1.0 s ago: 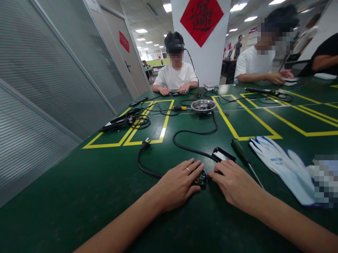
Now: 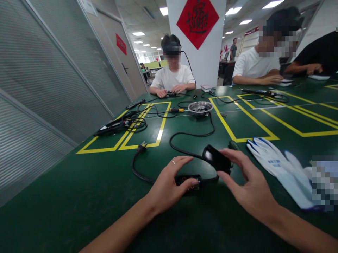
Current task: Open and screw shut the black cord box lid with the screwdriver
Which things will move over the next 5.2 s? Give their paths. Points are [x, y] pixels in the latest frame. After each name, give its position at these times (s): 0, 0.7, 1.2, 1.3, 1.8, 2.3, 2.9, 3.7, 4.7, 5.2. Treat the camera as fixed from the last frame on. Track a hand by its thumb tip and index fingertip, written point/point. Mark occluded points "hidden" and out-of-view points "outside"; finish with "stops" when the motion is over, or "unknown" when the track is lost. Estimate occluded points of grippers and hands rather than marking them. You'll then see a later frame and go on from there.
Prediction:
black box lid: [217, 160] [191, 180] [193, 180] [192, 179] [194, 181] stops
green-handled screwdriver: [234, 147] [234, 147] [234, 147] [234, 147] [244, 165] [262, 156] [253, 146] [267, 154] [267, 161] [265, 159]
small black screw: hidden [212, 147] [212, 147] [212, 147] [212, 147] [212, 147] [208, 145] [201, 171] [202, 177] [202, 177]
left hand: [197, 181]/[195, 159] [193, 193]/[197, 171] [196, 193]/[200, 174] [195, 193]/[199, 175] [202, 196]/[201, 166] [204, 196]/[202, 167] [197, 188]/[201, 181] [198, 192]/[202, 181] [198, 192]/[203, 175] [199, 192]/[205, 178]
right hand: [222, 174]/[223, 152] [225, 170]/[223, 158] [226, 170]/[221, 160] [226, 171]/[221, 160] [233, 158]/[241, 157] [257, 138]/[254, 138] [250, 146]/[256, 140] [272, 146]/[279, 143] [272, 155]/[280, 147] [269, 152]/[277, 145]

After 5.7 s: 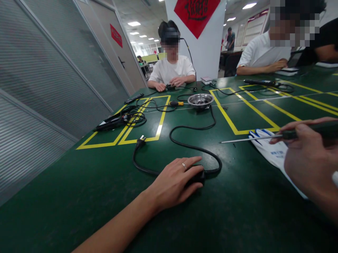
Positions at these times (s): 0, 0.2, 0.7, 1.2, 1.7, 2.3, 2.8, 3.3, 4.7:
black cord box with power cord: [195, 177] [193, 177] [195, 172] [202, 172] [202, 172] [203, 171] [204, 172] [203, 172] [206, 172]
black box lid: [196, 174] [194, 173] [196, 169] [202, 169] [202, 169] [203, 168] [203, 169] [203, 168] [207, 167]
green-handled screwdriver: [286, 135] [295, 132] [292, 134] [271, 144] [263, 152] [259, 154] [275, 146] [280, 145] [250, 115]
small black screw: [234, 145] [234, 145] [235, 145] [199, 164] [195, 172] [194, 171] hidden hidden hidden
left hand: [201, 185]/[206, 170] [200, 187]/[201, 166] [193, 181]/[197, 166] [183, 157]/[188, 155] [187, 163]/[193, 161] [192, 170]/[193, 169] [194, 176]/[194, 175] [191, 174]/[197, 175] [208, 179]/[215, 168]
right hand: [295, 126]/[311, 123] [303, 123]/[331, 114] [293, 123]/[304, 120] [278, 135]/[283, 134] [268, 144]/[271, 140] [264, 149]/[268, 140] [284, 140]/[294, 133] [290, 138]/[304, 130] [249, 119]/[306, 29]

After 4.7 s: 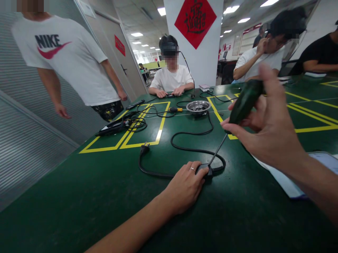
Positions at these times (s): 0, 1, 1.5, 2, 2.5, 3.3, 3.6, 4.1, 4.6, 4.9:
green-handled screwdriver: [233, 124] [222, 129] [225, 125] [227, 126] [218, 130] [200, 137] hidden [180, 143] hidden [240, 115]
left hand: [204, 180]/[210, 170] [204, 180]/[210, 170] [199, 182]/[197, 167] [199, 183]/[198, 166] [198, 183]/[200, 164] [196, 184]/[197, 168] stops
right hand: [232, 127]/[266, 65] [230, 123]/[229, 83] [227, 124]/[236, 76] [229, 125]/[238, 70] unknown

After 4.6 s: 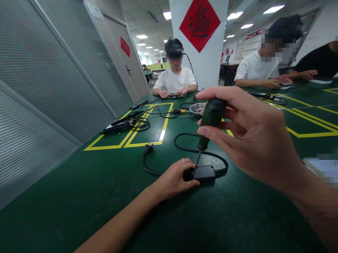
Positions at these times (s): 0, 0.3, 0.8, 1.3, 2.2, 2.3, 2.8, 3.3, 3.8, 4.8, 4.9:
black cord box with power cord: [202, 176] [202, 175] [189, 164] [180, 163] [179, 165] [180, 165] [185, 173] [191, 176] [192, 177] [188, 178] [188, 178]
black box lid: [203, 172] [202, 171] [190, 160] [181, 160] [180, 162] [181, 162] [186, 169] [193, 173] [193, 173] [188, 174] [188, 174]
green-handled screwdriver: [205, 138] [248, 118] [242, 165] [244, 164] [244, 164] [244, 164] [243, 163] [207, 123] [199, 126] [202, 125] [202, 126]
left hand: [200, 185]/[201, 169] [199, 184]/[200, 168] [193, 170]/[193, 157] [184, 167]/[184, 159] [185, 170]/[187, 159] [185, 171]/[188, 159] [193, 180]/[192, 166] [200, 185]/[197, 169] [200, 184]/[197, 169] [188, 190]/[188, 171] [188, 190]/[188, 171]
right hand: [204, 135]/[198, 98] [267, 98]/[276, 54] [230, 150]/[229, 141] [198, 169]/[197, 146] [189, 169]/[186, 154] [189, 170]/[186, 155] [227, 154]/[232, 149] [216, 114]/[228, 72] [209, 130]/[222, 91] [212, 130]/[219, 88] [209, 133]/[221, 86]

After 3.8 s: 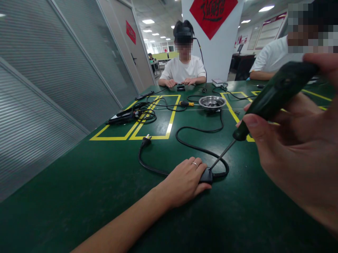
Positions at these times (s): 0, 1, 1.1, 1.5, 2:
green-handled screwdriver: [247, 124] [259, 123] [257, 125] [278, 112] hidden
left hand: [213, 188]/[208, 170] [199, 192]/[199, 171] [199, 193]/[199, 172] [200, 190]/[200, 172] [203, 191]/[201, 170]

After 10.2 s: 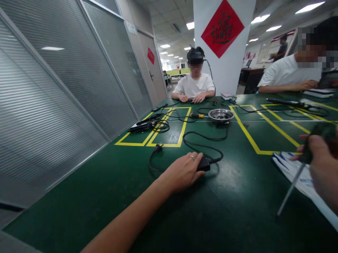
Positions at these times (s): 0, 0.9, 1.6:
black cord box with power cord: [201, 166] [189, 161] [187, 162]
black box lid: [202, 162] [191, 157] [229, 170]
left hand: [206, 174]/[205, 157] [193, 163]/[192, 155] [215, 176]/[209, 163]

